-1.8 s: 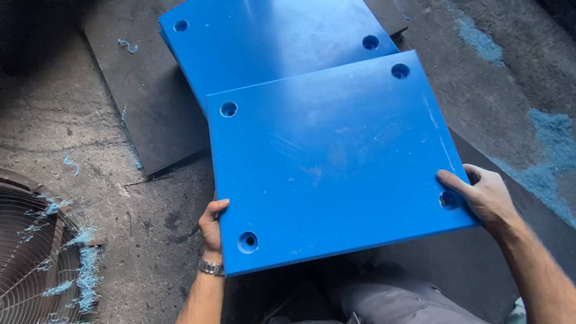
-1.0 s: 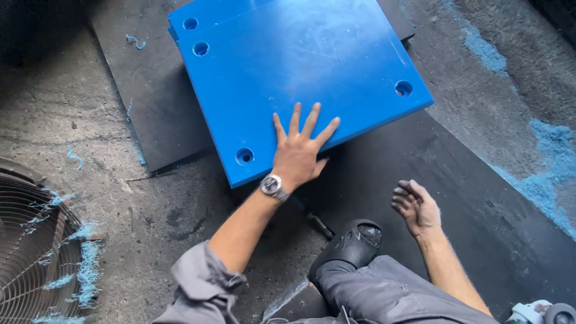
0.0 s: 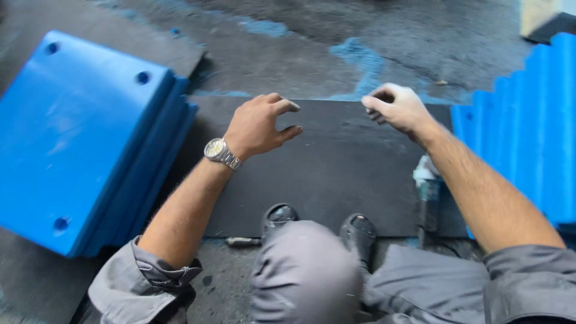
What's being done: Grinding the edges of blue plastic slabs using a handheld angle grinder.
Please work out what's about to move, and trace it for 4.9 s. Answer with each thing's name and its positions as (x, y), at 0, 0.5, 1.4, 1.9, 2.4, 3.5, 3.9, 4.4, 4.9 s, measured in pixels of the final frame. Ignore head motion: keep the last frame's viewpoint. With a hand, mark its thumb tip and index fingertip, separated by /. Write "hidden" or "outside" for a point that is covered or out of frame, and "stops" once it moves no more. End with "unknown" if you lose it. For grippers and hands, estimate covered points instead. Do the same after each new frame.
blue plastic slab with corner holes: (565, 126) outside outside outside (423, 136) (368, 107) (390, 101) (409, 105) (412, 117)
corded angle grinder: (428, 198) (428, 198) (428, 198) (428, 198) (428, 198) (428, 198) (445, 173) (464, 211) outside
left hand: (297, 130)/(291, 110) (467, 154)/(466, 129) (484, 104)/(484, 117) (422, 57)/(475, 63) (227, 81)/(236, 69) (407, 124)/(415, 98) (372, 115)/(360, 92) (406, 116)/(388, 95) (369, 123)/(363, 96)
right hand: (365, 102)/(369, 102) (569, 200)/outside outside unknown

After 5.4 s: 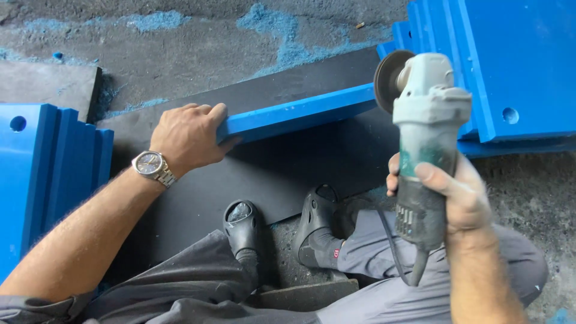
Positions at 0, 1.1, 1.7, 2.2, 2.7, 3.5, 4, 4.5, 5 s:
blue plastic slab with corner holes: (292, 115) (308, 121) (309, 122) (303, 124) (300, 124) (305, 120) (308, 120) (304, 120) (309, 115)
corded angle grinder: (427, 148) (379, 180) (379, 175) (365, 178) (376, 178) (465, 152) (466, 150) (410, 161) (410, 159)
left hand: (236, 141)/(213, 126) (241, 152)/(224, 135) (241, 153)/(224, 135) (240, 154)/(220, 138) (240, 153)/(219, 134) (244, 150)/(218, 134) (246, 151)/(219, 139) (244, 151)/(218, 139) (246, 143)/(223, 129)
right hand: (423, 169)/(406, 141) (368, 188)/(367, 170) (367, 182)/(363, 167) (358, 191)/(355, 172) (371, 191)/(369, 169) (451, 159)/(443, 144) (454, 156)/(447, 139) (397, 176)/(398, 154) (397, 171)/(397, 150)

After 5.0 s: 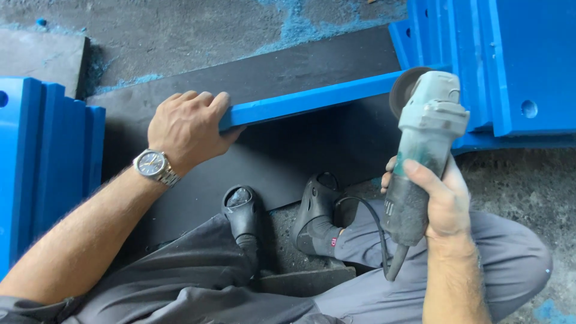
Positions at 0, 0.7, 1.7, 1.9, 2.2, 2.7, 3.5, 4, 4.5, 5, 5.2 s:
blue plastic slab with corner holes: (311, 101) (312, 104) (299, 103) (298, 101) (294, 103) (283, 104) (302, 103) (317, 103) (296, 110) (304, 94) (312, 64)
corded angle grinder: (423, 155) (407, 151) (244, 176) (297, 170) (223, 183) (228, 179) (215, 199) (288, 180) (433, 156) (496, 167) (464, 160)
left hand: (241, 130)/(217, 113) (247, 131)/(221, 110) (216, 131)/(192, 112) (216, 131)/(190, 111) (211, 130)/(186, 110) (214, 131)/(186, 109) (213, 133)/(190, 113) (220, 135)/(197, 117) (222, 137)/(197, 119) (219, 128)/(196, 108) (228, 85)/(201, 65)
right hand: (405, 166)/(404, 143) (392, 158)/(392, 139) (230, 198)/(243, 165) (275, 190)/(284, 158) (206, 205)/(222, 169) (209, 202)/(225, 164) (204, 215)/(217, 187) (277, 184)/(278, 170) (438, 149)/(414, 146) (504, 166)/(471, 160) (464, 164)/(443, 154)

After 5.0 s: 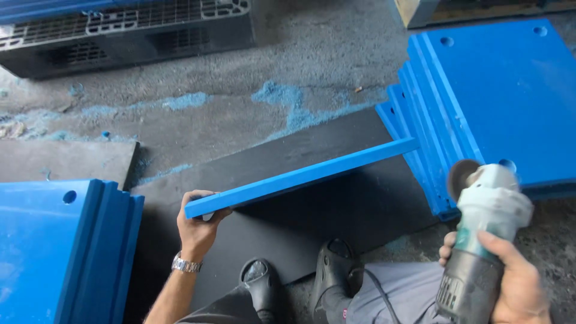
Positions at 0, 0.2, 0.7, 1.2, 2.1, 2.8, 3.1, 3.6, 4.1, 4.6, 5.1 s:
blue plastic slab with corner holes: (301, 178) (304, 157) (267, 132) (303, 136) (312, 185) (316, 189) stops
corded angle grinder: (481, 238) (454, 231) (449, 219) (472, 228) (475, 236) (472, 236) (455, 237) (466, 241) (477, 243) (472, 245) (410, 245)
left hand: (231, 210)/(213, 196) (238, 179)/(217, 165) (342, 109)/(337, 75) (378, 109)/(384, 91) (253, 217)/(243, 191) (258, 221)/(249, 195) stops
right hand: (487, 238)/(459, 231) (452, 236)/(436, 225) (451, 227)/(432, 213) (473, 228)/(451, 213) (468, 243)/(455, 215) (460, 241)/(451, 218) (444, 245)/(438, 218) (454, 248)/(445, 224) (466, 245)/(456, 221) (466, 248)/(453, 221) (403, 257)/(397, 232)

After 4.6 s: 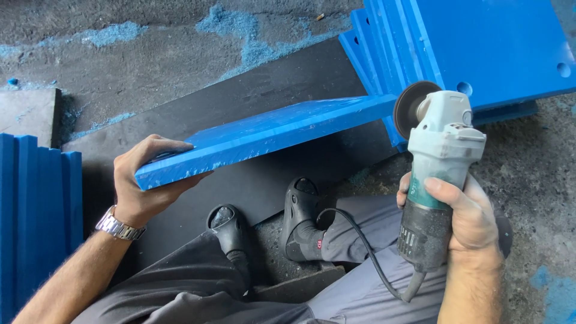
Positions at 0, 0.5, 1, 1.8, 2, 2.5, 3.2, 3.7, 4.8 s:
blue plastic slab with corner holes: (268, 134) (270, 132) (265, 133) (266, 137) (256, 138) (262, 144) (258, 147) stops
corded angle grinder: (437, 177) (375, 185) (337, 190) (269, 213) (315, 209) (244, 225) (273, 224) (268, 224) (233, 222)
left hand: (205, 176)/(188, 147) (204, 174)/(187, 145) (204, 172)/(185, 145) (193, 172)/(175, 148) (193, 171)/(172, 148) (193, 177)/(172, 151) stops
right hand: (433, 181)/(419, 154) (368, 199)/(362, 173) (321, 209)/(322, 177) (256, 238)/(262, 200) (295, 224)/(298, 191) (221, 252)/(237, 211) (248, 244)/(258, 208) (245, 244)/(257, 206) (206, 249)/(225, 207)

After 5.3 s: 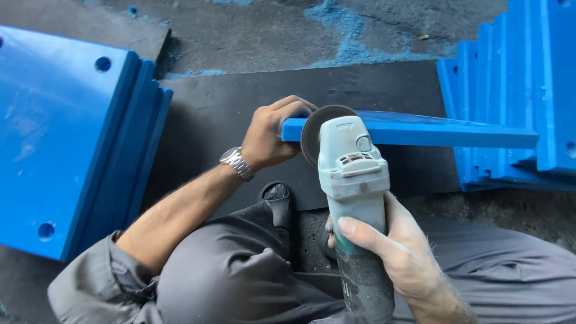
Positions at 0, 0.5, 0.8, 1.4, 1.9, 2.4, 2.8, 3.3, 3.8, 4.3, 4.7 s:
blue plastic slab with corner holes: (409, 131) (413, 128) (406, 133) (404, 96) (390, 43) (385, 30) (338, 48) (380, 84) (399, 72) (343, 112) (348, 104)
corded angle grinder: (356, 212) outside (553, 229) outside (559, 205) (562, 205) (563, 210) (565, 216) (556, 222) (552, 222) (530, 194)
left hand: (316, 139)/(314, 118) (331, 145)/(328, 124) (330, 146)/(330, 125) (334, 110)/(323, 81) (339, 1)/outside outside (492, 15)/(474, 26) (486, 68)/(497, 54) (367, 86)/(363, 59) (320, 126)/(311, 107) (313, 123)/(299, 102)
right hand: (347, 222)/(344, 195) outside/(561, 191) (575, 228)/(532, 196) outside (575, 198)/(534, 182) outside/(539, 184) outside/(541, 189) outside/(547, 194) (570, 217)/(537, 199) (558, 225)/(532, 199) (533, 197)/(510, 173)

